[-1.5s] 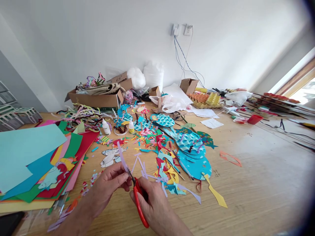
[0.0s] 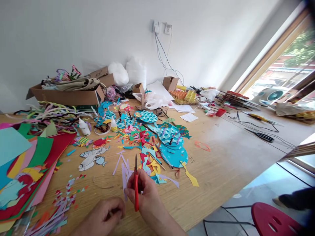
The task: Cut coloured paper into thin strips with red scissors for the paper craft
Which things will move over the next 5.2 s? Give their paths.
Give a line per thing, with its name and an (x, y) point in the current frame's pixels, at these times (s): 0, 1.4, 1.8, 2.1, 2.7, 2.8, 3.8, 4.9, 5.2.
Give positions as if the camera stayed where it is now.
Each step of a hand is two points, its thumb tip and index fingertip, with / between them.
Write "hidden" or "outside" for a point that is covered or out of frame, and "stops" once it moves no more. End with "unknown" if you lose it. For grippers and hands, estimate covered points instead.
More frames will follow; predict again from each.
red scissors: (136, 185) (204, 174) stops
purple paper strip: (124, 180) (93, 190) (92, 188) (93, 187) (96, 185) (96, 185) (110, 181) (104, 187) (102, 186)
thin purple paper strip: (129, 170) (129, 170) (129, 170) (129, 170) (115, 164) (115, 164) (104, 165) (95, 180) hidden
left hand: (125, 210)/(124, 217) (98, 181)/(100, 178) (97, 179)/(98, 178) (98, 179)/(99, 177) (100, 178)/(102, 175) (100, 178)/(102, 175) (117, 178)/(120, 177) (114, 178)/(112, 179) (109, 178)/(108, 178)
right hand: (126, 194)/(130, 187) (156, 173)/(153, 176) (129, 168)/(129, 167) (131, 168)/(129, 169) (130, 169)/(128, 170) (131, 168)/(128, 169) (118, 162)/(119, 165) (138, 170)/(135, 171) (139, 170)/(138, 172)

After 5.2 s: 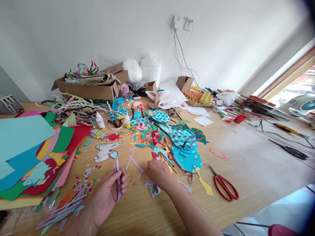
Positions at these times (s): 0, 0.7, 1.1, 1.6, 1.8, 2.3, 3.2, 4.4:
purple paper strip: (118, 180) (108, 173) (106, 178) (103, 180) (102, 181) (104, 181) (118, 180) (93, 190)
thin purple paper strip: (129, 160) (129, 160) (130, 161) (135, 159) (136, 158) (134, 153) (124, 182) hidden
left hand: (124, 173)/(124, 173) (114, 167)/(117, 165) (112, 173)/(115, 170) (110, 175)/(112, 172) (109, 175)/(111, 173) (111, 176)/(112, 173) (121, 171)/(121, 169) (103, 177)/(104, 178)
right hand: (151, 169)/(149, 171) (137, 164)/(138, 163) (134, 157)/(134, 158) unknown

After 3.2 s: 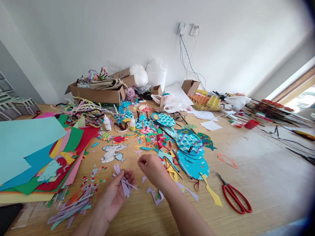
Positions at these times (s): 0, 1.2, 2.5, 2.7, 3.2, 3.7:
red scissors: (234, 195) (234, 195) (234, 195) (234, 195) (229, 191) (237, 192)
purple paper strip: (123, 182) (100, 190) hidden hidden hidden hidden
left hand: (126, 173)/(126, 171) (109, 178)/(109, 179) (124, 202)/(136, 204) (135, 202)/(149, 199) (131, 203)/(142, 193) (116, 174)/(122, 169)
right hand: (141, 165)/(138, 168) (125, 193)/(120, 196) (177, 191)/(172, 195) (212, 188)/(210, 191) (236, 196)/(232, 194) (235, 197)/(230, 191)

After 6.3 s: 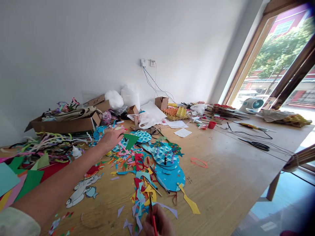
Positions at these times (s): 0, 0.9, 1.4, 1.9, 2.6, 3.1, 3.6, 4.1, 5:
red scissors: (153, 218) (157, 179) (146, 183) (148, 182) (129, 218) (125, 210) (123, 210) (124, 210) (128, 198)
green paper piece: (130, 140) (134, 173) (125, 181) (116, 175) (110, 178) (113, 182) (114, 184) (115, 185) (121, 197)
left hand: (124, 135)/(125, 136) (121, 180)/(125, 181) (117, 186)/(119, 192) unknown
right hand: (141, 221)/(149, 221) (145, 178)/(152, 177) (140, 186)/(146, 181) (141, 178)/(145, 178) (127, 216)/(136, 224) (118, 212)/(130, 218) (118, 211)/(129, 214) (120, 209)/(131, 215) (121, 197)/(127, 206)

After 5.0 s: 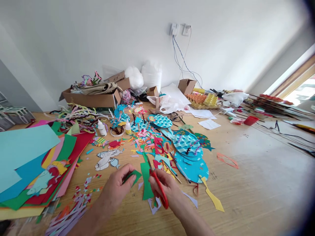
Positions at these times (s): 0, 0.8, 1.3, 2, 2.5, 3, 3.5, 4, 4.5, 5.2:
red scissors: (158, 184) (158, 176) (154, 178) (159, 173) (148, 201) (145, 202) (145, 201) (144, 199) stops
green paper piece: (146, 177) (143, 171) (138, 169) (130, 162) (127, 159) (127, 161) (128, 162) (127, 162) (130, 166) (131, 171)
wide green paper offcut: hidden hidden hidden (146, 183) (146, 171) stops
left hand: (137, 176)/(138, 180) (136, 177)/(140, 181) (145, 179)/(150, 174) (140, 169)/(136, 175) (136, 169)/(133, 176) (135, 171)/(133, 178) (136, 172)/(135, 177) (135, 171)/(133, 178) (138, 177)/(136, 182) (134, 173)/(132, 181)
right hand: (147, 177)/(152, 186) (146, 175)/(152, 171) (144, 176)/(148, 176) (149, 171)/(152, 170) (142, 191)/(145, 201) (140, 189)/(145, 201) stops

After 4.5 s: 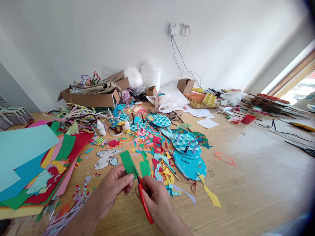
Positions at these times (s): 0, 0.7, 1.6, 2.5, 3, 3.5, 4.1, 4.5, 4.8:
red scissors: (143, 195) (142, 194) (141, 196) (139, 197) (139, 198) (139, 196) (143, 184) (141, 206) (141, 205)
green paper piece: (128, 165) (130, 169) (129, 175) (128, 182) (129, 185) (128, 187) (128, 173) (121, 164) (124, 165)
left hand: (137, 175)/(135, 179) (133, 171)/(131, 179) (133, 176)/(135, 182) (131, 176)/(130, 183) (131, 178)/(132, 185) (130, 179)/(130, 186) (135, 183)/(131, 191) (129, 173)/(131, 174) (129, 176)/(133, 175)
right hand: (139, 186)/(145, 196) (137, 186)/(143, 197) (137, 189)/(142, 196) (135, 189)/(140, 199) (134, 188)/(139, 199) (134, 185)/(139, 197) (133, 186)/(139, 184) (135, 201)/(141, 207) (135, 194)/(140, 204)

